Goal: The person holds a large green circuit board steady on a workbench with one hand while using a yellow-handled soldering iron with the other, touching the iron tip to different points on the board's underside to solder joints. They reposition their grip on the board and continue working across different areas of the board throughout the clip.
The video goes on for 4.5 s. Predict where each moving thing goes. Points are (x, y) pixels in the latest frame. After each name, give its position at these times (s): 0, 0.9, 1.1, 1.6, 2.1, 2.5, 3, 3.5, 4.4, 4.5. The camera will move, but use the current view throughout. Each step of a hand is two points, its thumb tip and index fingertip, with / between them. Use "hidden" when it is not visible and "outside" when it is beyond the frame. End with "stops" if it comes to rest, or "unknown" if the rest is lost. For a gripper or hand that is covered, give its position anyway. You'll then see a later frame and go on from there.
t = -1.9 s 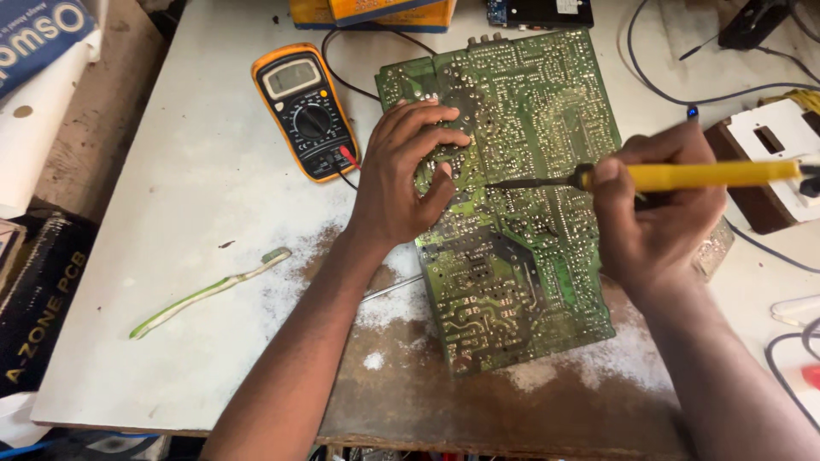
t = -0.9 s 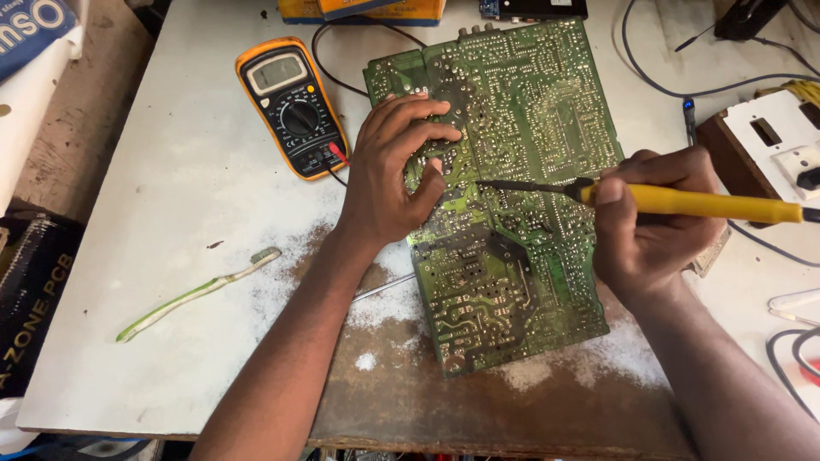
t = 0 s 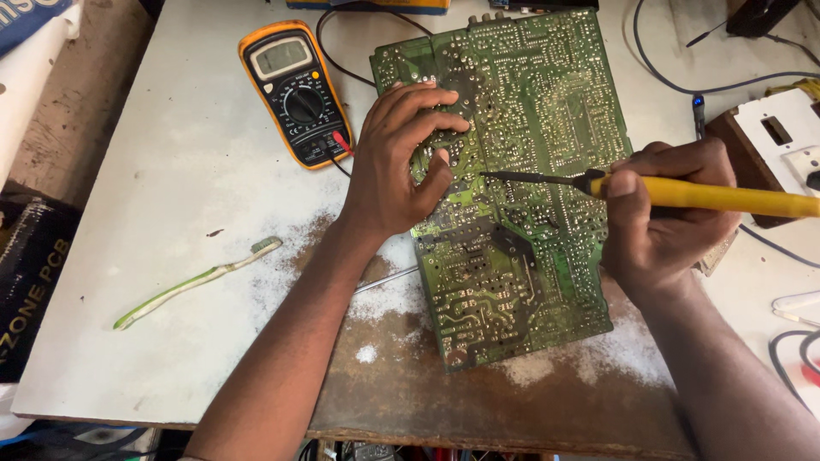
yellow-handled soldering iron: (661, 192) (631, 94) (636, 108) (655, 188) (708, 179) (702, 193) (687, 194) (673, 161) (709, 186) (727, 179)
right hand: (627, 170)/(648, 167) (585, 93)/(600, 104) (584, 104)/(598, 113) (616, 173)/(636, 170) (684, 160)/(699, 160) (672, 168)/(692, 174) (649, 174)/(676, 173) (631, 145)/(651, 152) (679, 155)/(706, 161) (706, 153)/(723, 158)

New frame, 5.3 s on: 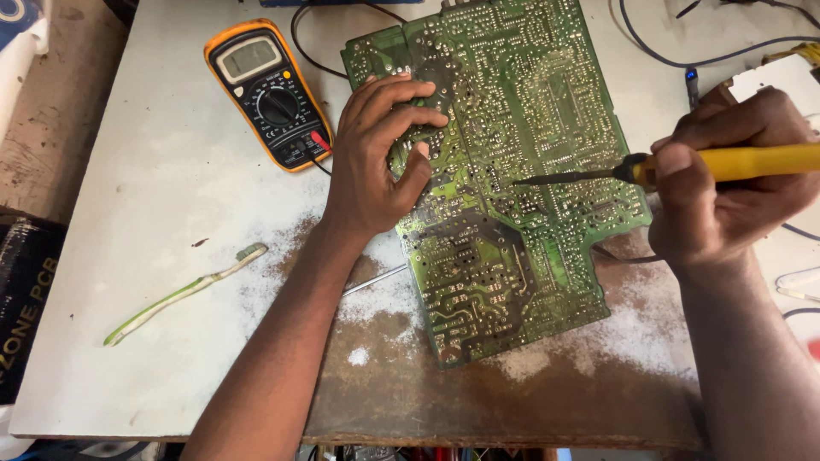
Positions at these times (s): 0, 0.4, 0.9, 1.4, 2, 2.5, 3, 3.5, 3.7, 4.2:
yellow-handled soldering iron: (711, 165) (694, 174) (648, 255) (602, 329) (698, 225) (720, 205) (704, 209) stops
right hand: (681, 148)/(701, 152) (661, 152)/(686, 155) (602, 213)/(589, 216) (577, 283)/(584, 290) (682, 205)/(682, 206) (713, 183)/(716, 179) (680, 180)/(694, 182) (682, 189)/(699, 190) (683, 186)/(697, 189) (679, 183)/(692, 189)

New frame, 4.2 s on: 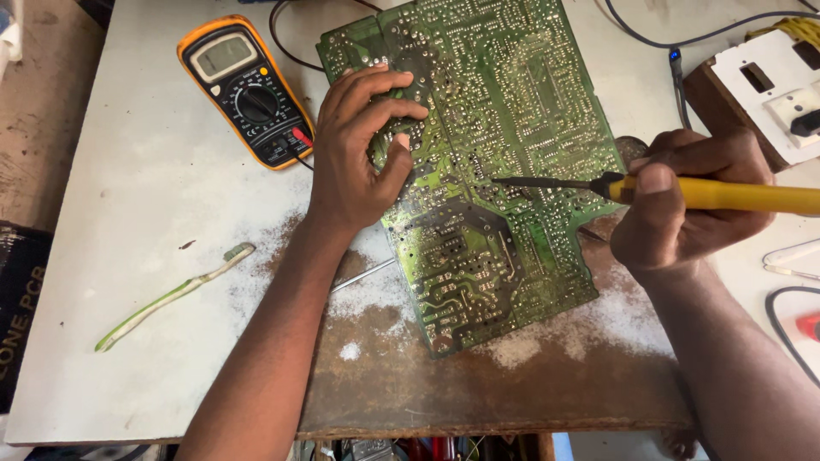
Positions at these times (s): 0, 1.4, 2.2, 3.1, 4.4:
yellow-handled soldering iron: (689, 193) hidden hidden outside (803, 416)
left hand: (402, 136)/(418, 116) (399, 135)/(412, 121) (372, 134)/(391, 115) (369, 129)/(392, 104) (376, 130)/(395, 102)
right hand: (664, 164)/(678, 170) outside/(802, 283) outside outside (717, 402)/(765, 413)

